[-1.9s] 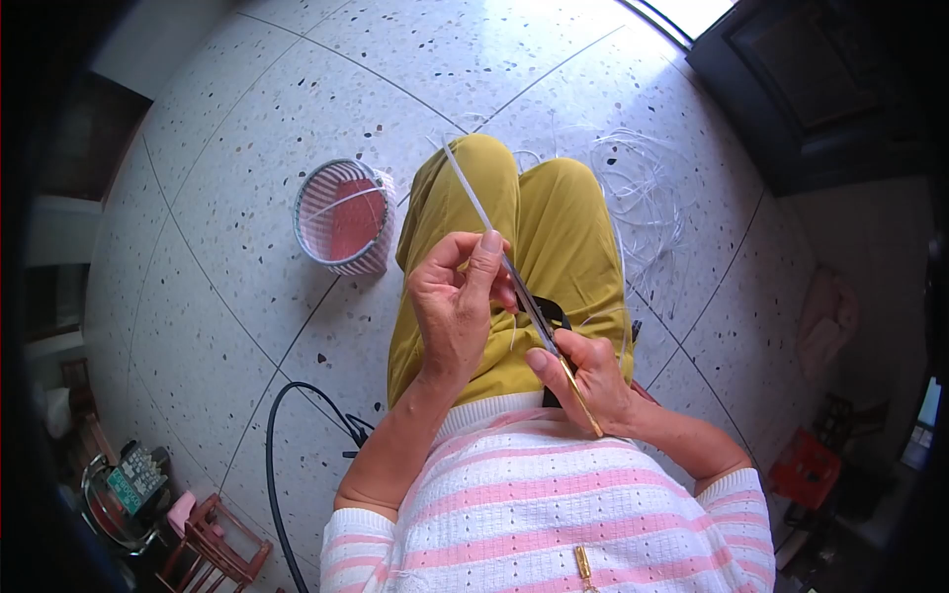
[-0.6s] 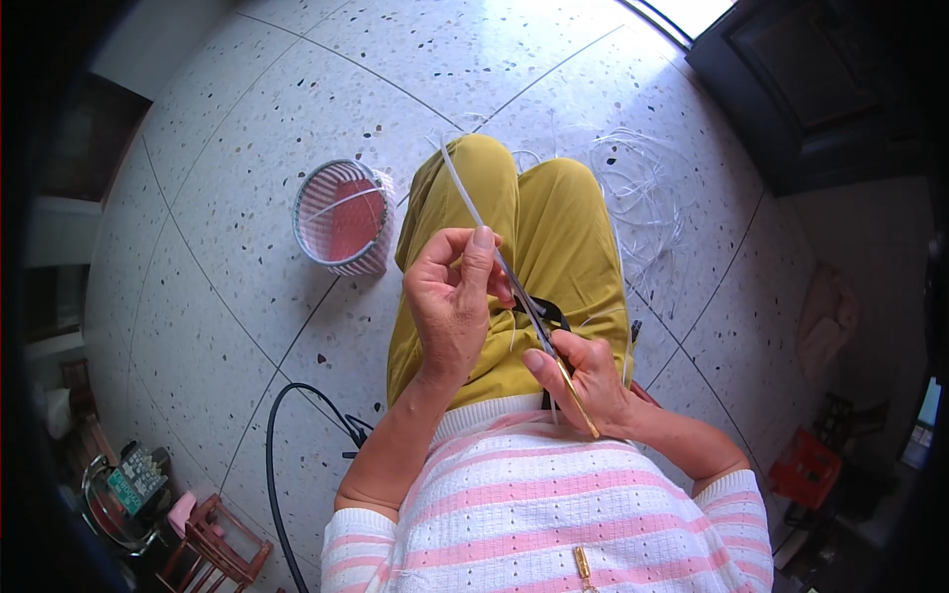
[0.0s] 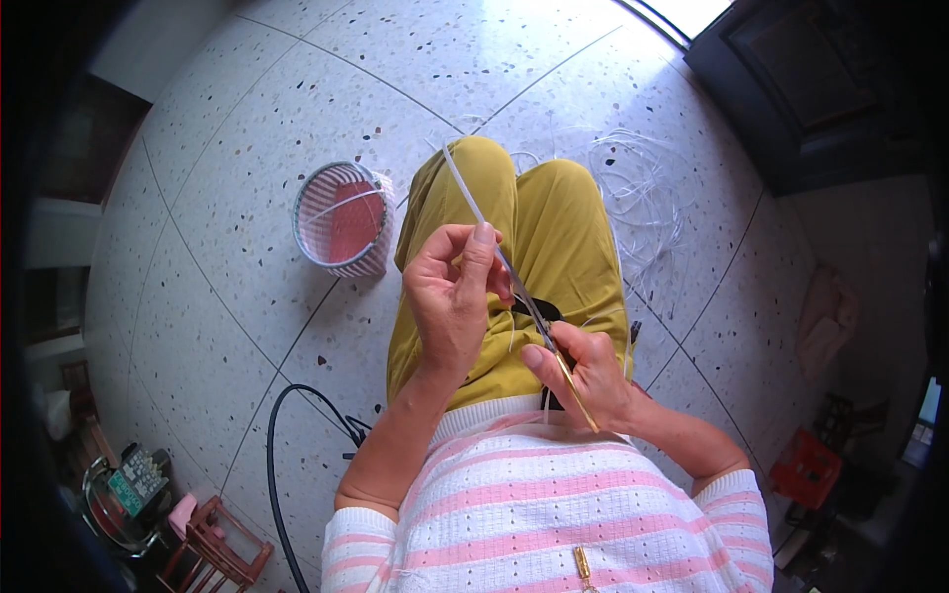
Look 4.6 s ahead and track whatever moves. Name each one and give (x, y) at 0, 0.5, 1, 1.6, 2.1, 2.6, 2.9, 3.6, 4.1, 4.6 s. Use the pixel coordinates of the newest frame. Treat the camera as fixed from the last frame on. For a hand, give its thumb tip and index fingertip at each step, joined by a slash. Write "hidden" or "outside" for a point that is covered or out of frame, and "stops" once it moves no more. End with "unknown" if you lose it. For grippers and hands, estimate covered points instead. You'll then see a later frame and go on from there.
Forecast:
long white plastic strip: (483, 224) (481, 223) (473, 213) (487, 225) (470, 209) (483, 222) (483, 221) (489, 222) (474, 207) (490, 220)
left hand: (487, 229)/(498, 242) (486, 228)/(497, 242) (476, 218)/(488, 234) (490, 230)/(501, 243) (472, 215)/(487, 230) (487, 226)/(498, 240) (484, 225)/(495, 238) (490, 228)/(501, 237) (476, 213)/(489, 226) (493, 226)/(503, 236)

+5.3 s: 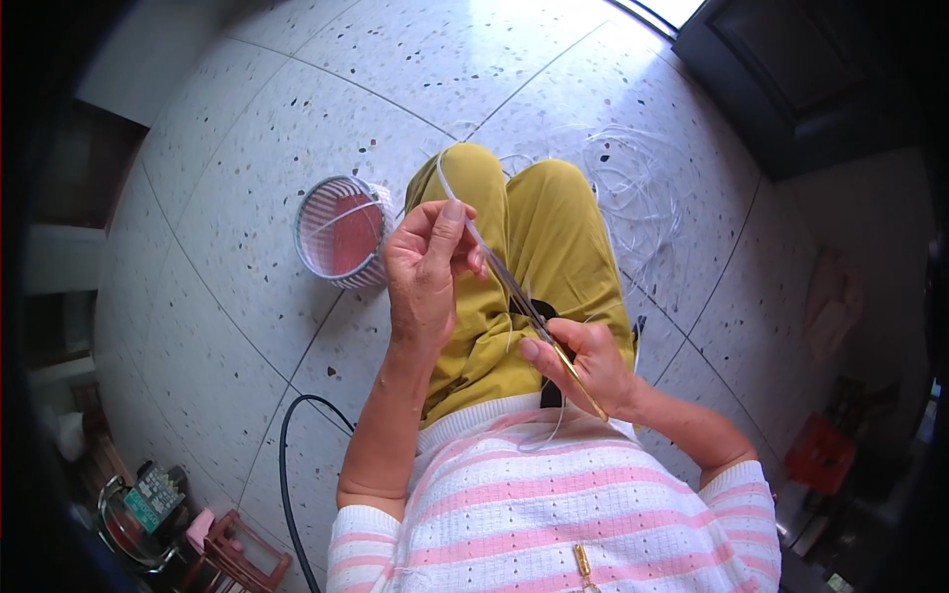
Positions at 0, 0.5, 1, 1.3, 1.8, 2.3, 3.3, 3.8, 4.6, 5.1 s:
gold-handled scissors: (540, 326) (541, 307) (575, 246) (604, 255) (563, 341) (547, 356) (551, 358) (556, 364) (560, 358) (558, 356)
long white plastic strip: (461, 211) (513, 257) (537, 245) (561, 252) (450, 262) (435, 273) (428, 278) (458, 289) (455, 274) (453, 265)
left hand: (454, 205)/(472, 217) (514, 267)/(501, 246) (532, 237)/(509, 191) (559, 255)/(510, 198) (441, 249)/(455, 251) (422, 258)/(435, 265) (425, 265)/(433, 274) (457, 284)/(466, 293) unknown
right hand: (520, 346)/(555, 364) (517, 325)/(553, 338) (572, 252)/(590, 306) (607, 271)/(615, 304) (552, 368)/(583, 384) (538, 380)/(559, 393) (551, 375)/(574, 398) (539, 388)/(565, 390) (537, 381)/(568, 383) (538, 380)/(574, 383)

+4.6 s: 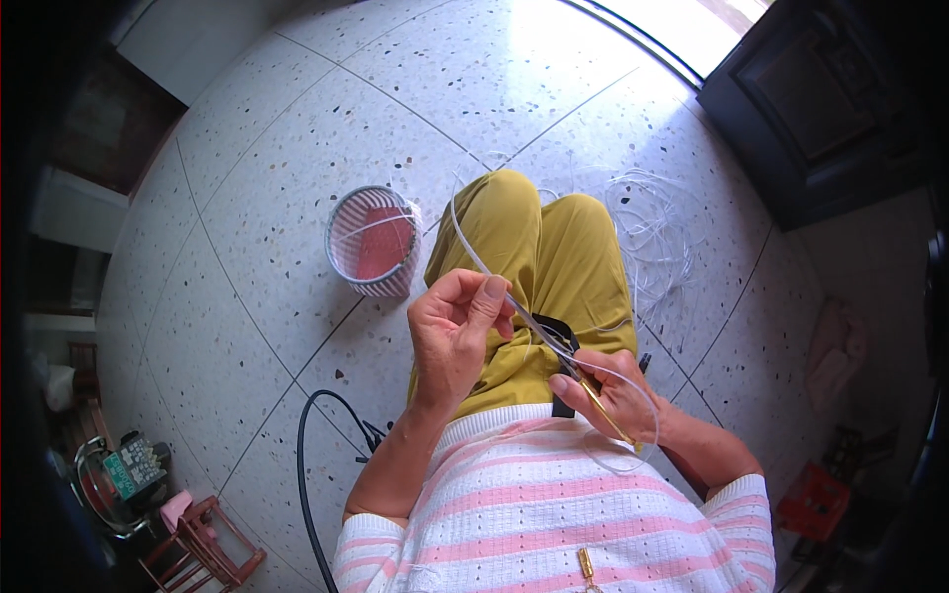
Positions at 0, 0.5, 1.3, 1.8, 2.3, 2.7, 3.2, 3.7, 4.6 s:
long white plastic strip: (492, 277) (491, 268) (500, 270) (504, 264) (503, 264) (493, 255) (504, 261) stops

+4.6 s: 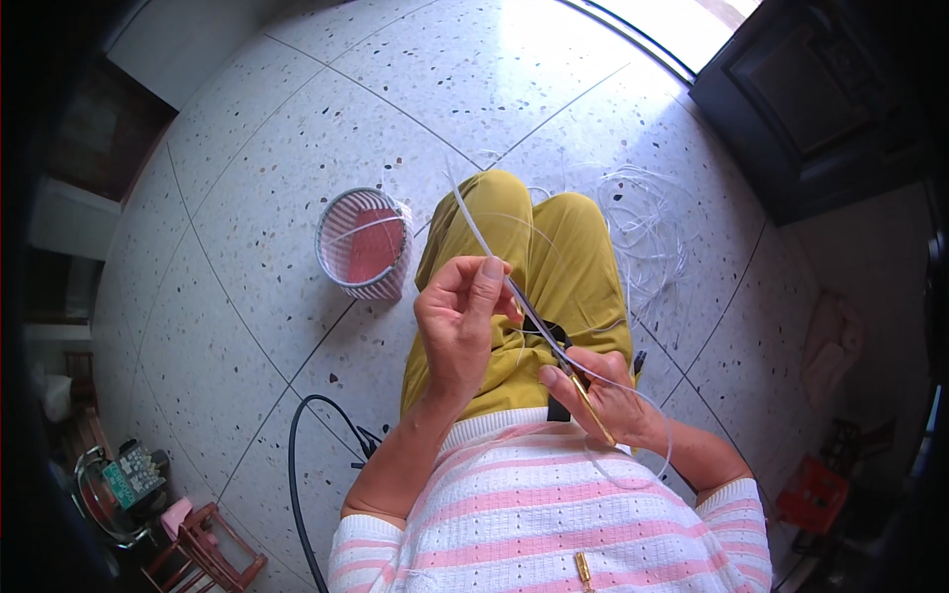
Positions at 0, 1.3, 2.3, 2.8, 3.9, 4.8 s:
gold-handled scissors: (565, 366) (576, 292) (559, 359) (564, 368) (570, 377) (568, 374)
long white plastic strip: (495, 262) (527, 291) (475, 271) (489, 284) (492, 290) (496, 291)
left hand: (493, 263)/(506, 273) (522, 289)/(526, 288) (473, 259)/(476, 268) (494, 279)/(490, 282) (492, 281)/(489, 285) (500, 286)/(492, 289)
right hand: (541, 375)/(569, 389) (559, 319)/(575, 346) (541, 396)/(562, 397) (545, 392)/(574, 399) (544, 404)/(575, 411) (550, 390)/(574, 400)

